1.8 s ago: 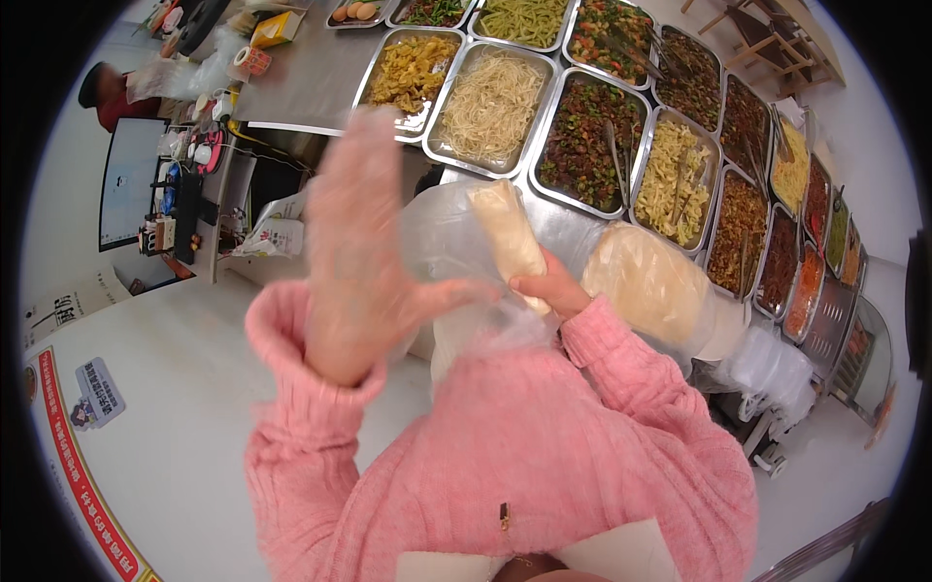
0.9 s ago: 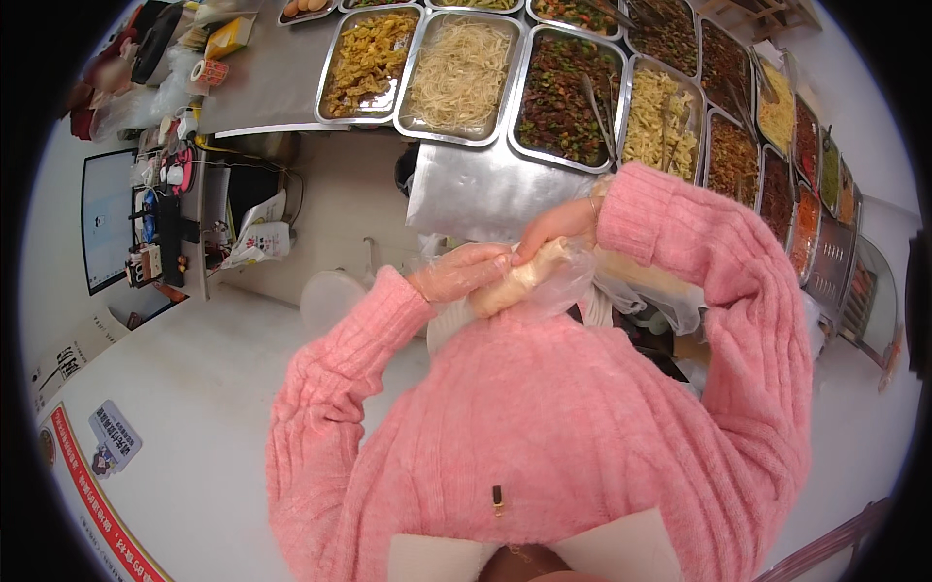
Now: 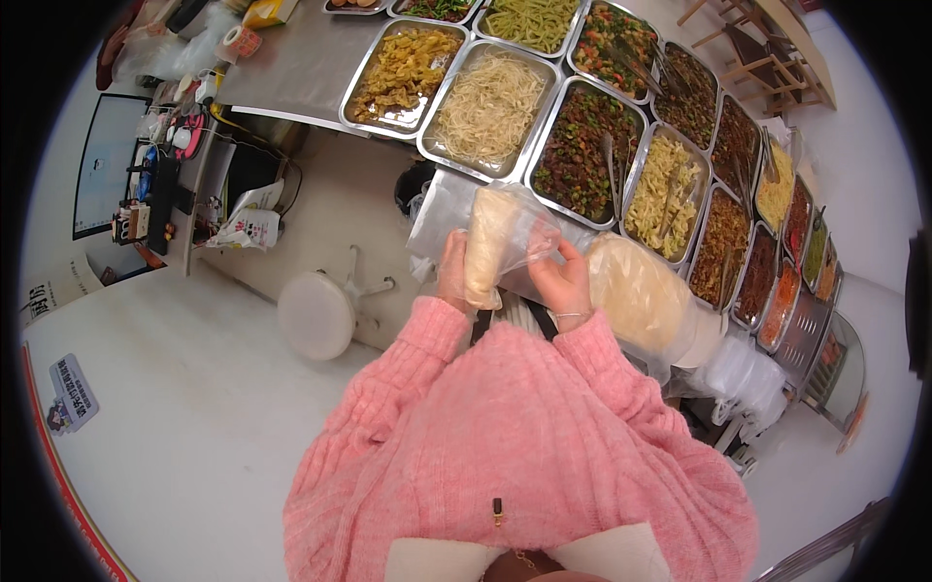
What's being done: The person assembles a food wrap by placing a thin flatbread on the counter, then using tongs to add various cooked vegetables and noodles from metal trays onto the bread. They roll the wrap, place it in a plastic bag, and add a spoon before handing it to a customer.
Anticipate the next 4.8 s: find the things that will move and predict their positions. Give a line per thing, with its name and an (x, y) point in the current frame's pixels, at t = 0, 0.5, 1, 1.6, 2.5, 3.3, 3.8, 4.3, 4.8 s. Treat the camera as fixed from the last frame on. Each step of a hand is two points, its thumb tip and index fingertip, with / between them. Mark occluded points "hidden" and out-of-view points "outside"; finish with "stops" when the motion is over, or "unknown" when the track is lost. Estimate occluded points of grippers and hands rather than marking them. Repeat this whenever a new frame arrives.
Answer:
rolled flatbread wrap: (488, 247) (485, 235) (497, 253) (507, 254) (508, 247) (504, 238) (506, 244) (504, 236) (508, 250)
small clear plastic bag: (517, 240) (502, 240) (495, 241) (507, 244) (509, 237) (507, 239) (502, 238) (501, 235) (509, 244)
left hand: (453, 231)/(471, 231) (464, 230)/(463, 234) (473, 234)/(474, 244) (498, 238)/(500, 236) (499, 236)/(499, 225) (492, 224)/(493, 226) (489, 214)/(495, 230) (459, 219)/(467, 218) (513, 248)/(510, 244)
right hand: (557, 235)/(539, 217) (512, 272)/(516, 268) (483, 230)/(480, 213) (499, 212)/(495, 237) (516, 254)/(512, 243) (547, 247)/(543, 260) (504, 241)/(504, 231) (498, 245)/(499, 245) (515, 239)/(512, 246)

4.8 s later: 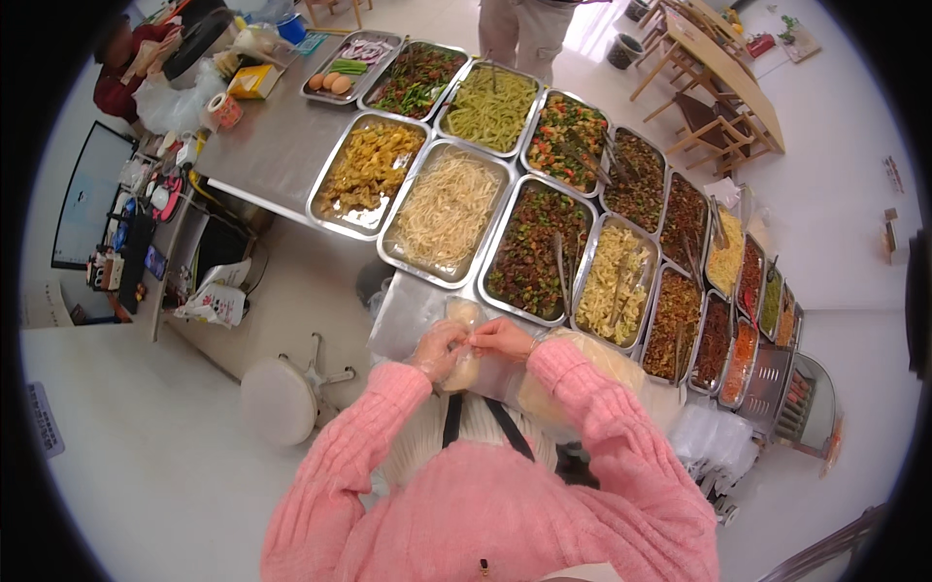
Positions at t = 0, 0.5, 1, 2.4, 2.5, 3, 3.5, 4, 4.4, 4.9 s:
rolled flatbread wrap: (463, 349) (464, 344) (464, 346) (445, 334) (428, 336) (281, 273) (224, 209) (216, 146) (241, 153) (234, 158)
small clear plastic bag: (465, 343) (466, 341) (467, 343) (448, 326) (432, 328) (275, 262) (226, 202) (219, 138) (245, 147) (238, 152)
flat clear plastic bag: hidden hidden hidden hidden hidden hidden hidden (404, 364) (386, 363) (407, 387)
left hand: (468, 347)/(465, 344) (465, 339)/(464, 333) (466, 335)/(468, 333) (422, 336)/(449, 323) (399, 341)/(425, 326) (269, 286)/(297, 272) (214, 189)/(243, 191) (213, 123)/(234, 129) (241, 129)/(258, 144) (236, 134)/(254, 150)
right hand: (470, 339)/(468, 345) (475, 340)/(472, 332) (483, 344)/(477, 341) (458, 372)/(466, 332) (440, 374)/(444, 334) (275, 322)/(300, 276) (412, 416)/(414, 412) (391, 360)/(399, 366) (383, 380)/(385, 383) (408, 386)/(413, 393)

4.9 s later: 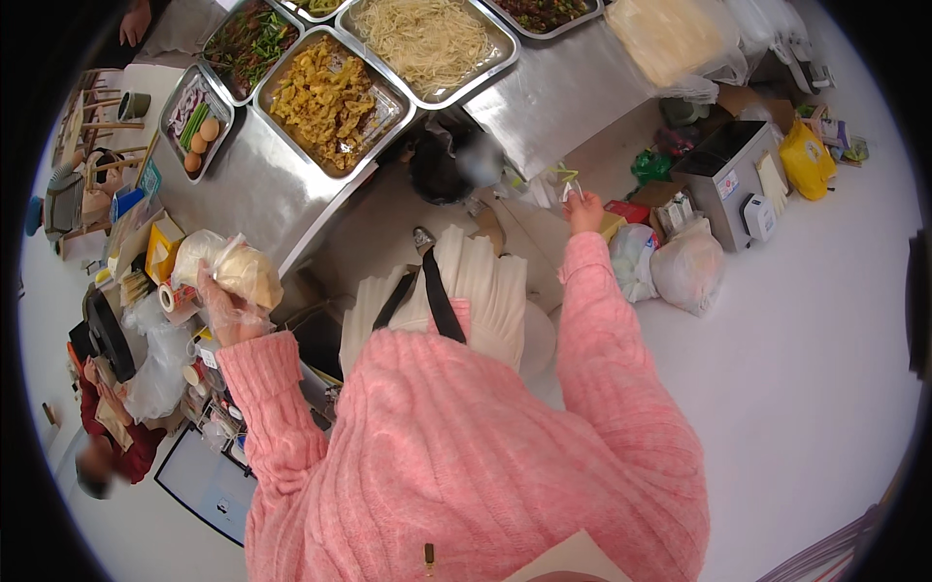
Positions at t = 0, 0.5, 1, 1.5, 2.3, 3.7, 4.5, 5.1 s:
rolled flatbread wrap: (229, 269) (235, 268) (239, 259) (249, 263) (263, 260) (170, 330) (207, 277) (225, 213)
small clear plastic bag: (224, 262) (230, 259) (234, 250) (244, 255) (259, 254) (166, 324) (203, 269) (222, 211)
flat clear plastic bag: (568, 192) (560, 188) (530, 193) (528, 204) (562, 226) (202, 336) (237, 233) (233, 198)
left hand: (202, 259)/(231, 240) (205, 259)/(233, 239) (209, 249)/(239, 230) (217, 254)/(249, 237) (232, 253)/(264, 230) (158, 339)/(171, 303) (193, 275)/(209, 254) (244, 216)/(230, 227)
right hand: (568, 189)/(577, 190) (562, 192)/(562, 190) (520, 210)/(530, 210) (537, 207)/(545, 195) (567, 253)/(575, 236) (183, 290)/(198, 290) (228, 240)/(232, 244) (258, 217)/(254, 213)

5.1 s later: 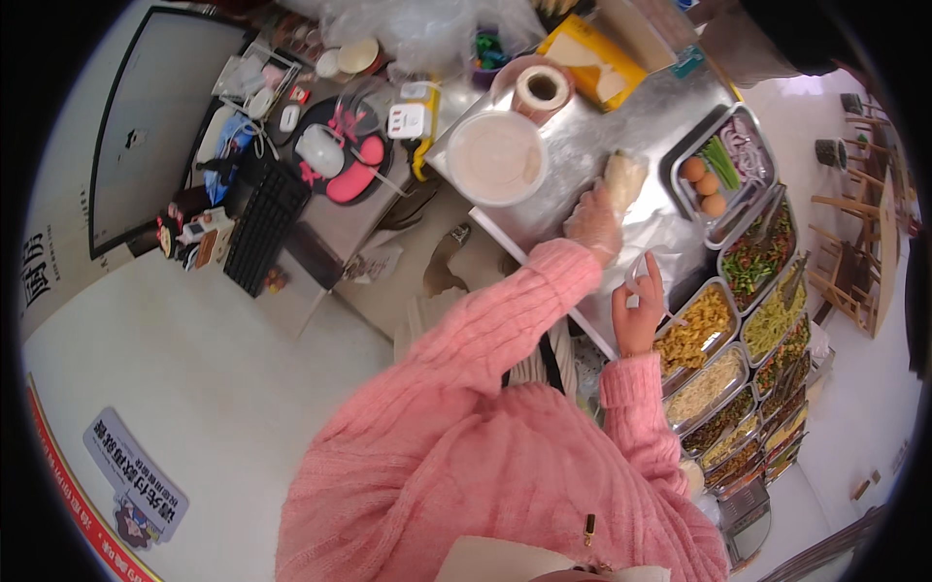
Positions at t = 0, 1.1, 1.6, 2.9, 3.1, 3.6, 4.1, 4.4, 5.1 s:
plastic carrier bag with yellow smiley print: hidden (363, 296) (370, 307) (365, 314) (366, 313) (359, 322) (352, 355) (368, 377) (502, 329)
left hand: (611, 224)/(598, 187) (365, 290)/(351, 283) (364, 306)/(358, 306) (351, 308)/(356, 315) (349, 307)/(355, 315) (360, 338)/(361, 343) (358, 380)/(354, 381) (371, 404)/(367, 406) (464, 371)/(470, 359)
right hand: (621, 289)/(628, 286) (364, 288)/(366, 285) (362, 301)/(368, 299) (366, 311)/(368, 314) (372, 305)/(376, 310) (358, 293)/(362, 292) (355, 329)/(368, 329) (369, 355)/(384, 358) (527, 351)/(526, 350)

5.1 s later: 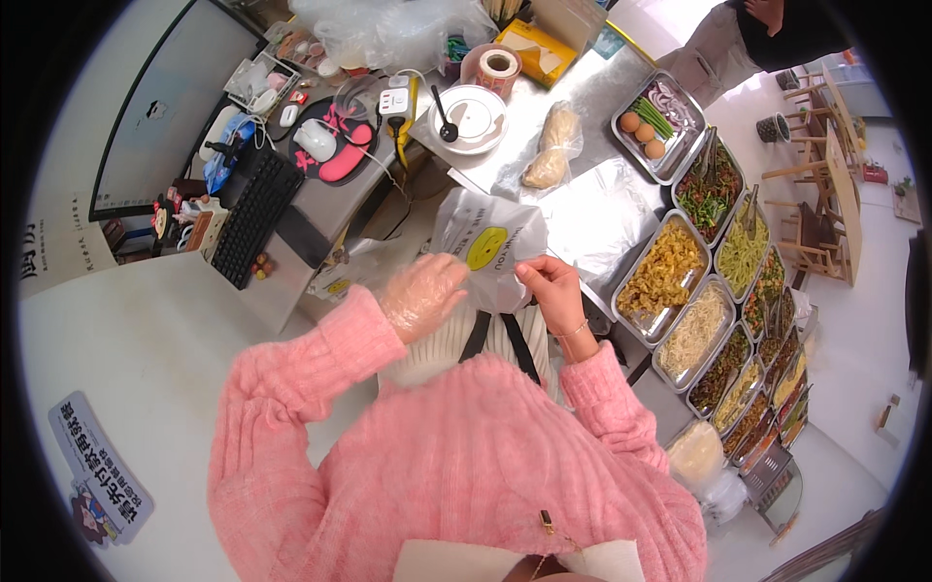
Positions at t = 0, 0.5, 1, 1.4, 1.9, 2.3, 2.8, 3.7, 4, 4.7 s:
plastic carrier bag with yellow smiley print: (488, 247) (575, 168) (600, 173) (590, 205) (440, 156) (368, 167) (408, 124) (506, 145) (508, 151) (582, 158)
round lidded plastic bowl: (469, 119) (469, 119) (469, 119) (469, 119) (469, 119) (467, 122) (478, 128) (509, 159) (519, 163) (598, 179)
left hand: (457, 296)/(462, 279) (567, 200)/(566, 196) (579, 156)/(577, 167) (538, 180)/(542, 178) (387, 157)/(392, 140) (341, 153)/(355, 156) (435, 111)/(437, 107) (482, 133)/(488, 133) (496, 139)/(499, 139) (537, 116)/(544, 117)
right hand: (515, 270)/(513, 272) (562, 206)/(571, 218) (602, 209)/(612, 235) (663, 214)/(661, 218) (501, 148)/(484, 152) (478, 131)/(499, 118) (470, 139)/(476, 138) (537, 155)/(552, 155) (529, 165)/(544, 157) (610, 165)/(604, 161)

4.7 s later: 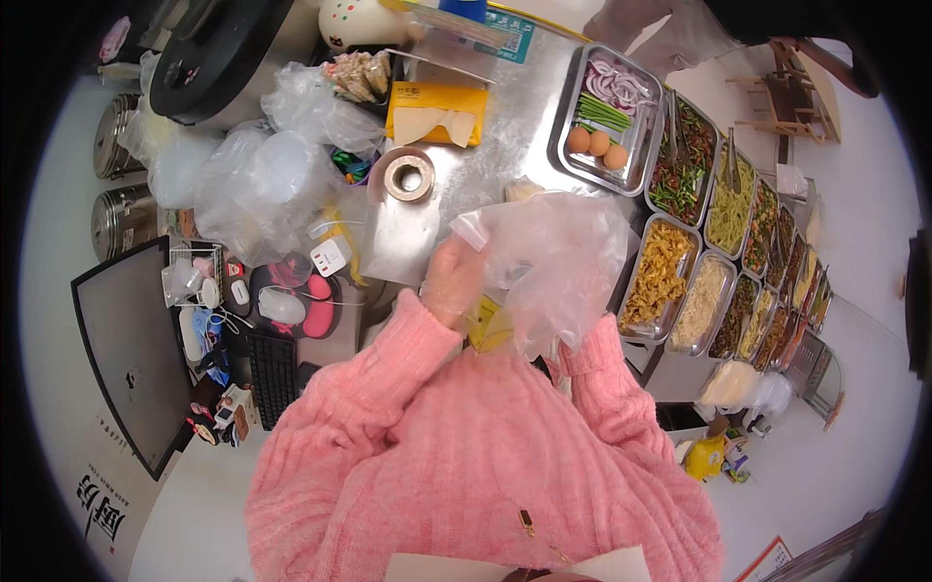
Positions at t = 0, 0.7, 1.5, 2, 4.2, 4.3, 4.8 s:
rolled flatbread wrap: (521, 194) (521, 194) (521, 194) (521, 194) (681, 216) (675, 205) (689, 84)
plastic carrier bag with yellow smiley print: (546, 269) (605, 277) (593, 252) (616, 249) (712, 204) (707, 197) (719, 82)
round lidded plastic bowl: (568, 262) (707, 255) (596, 242) (594, 251) hidden hidden hidden
black plastic spoon: hidden (702, 287) (590, 253) (588, 255) hidden hidden hidden
left hand: (480, 239)/(488, 227) (600, 244)/(590, 239) (568, 229)/(563, 238) (598, 215)/(607, 216) (749, 162)/(739, 168) (749, 151)/(739, 155) (758, 41)/(745, 32)
right hand: (575, 234)/(567, 221) (730, 262)/(711, 242) (618, 246)/(613, 244) (606, 241)/(617, 246) (738, 186)/(728, 163) (738, 175)/(729, 158) (758, 66)/(749, 63)

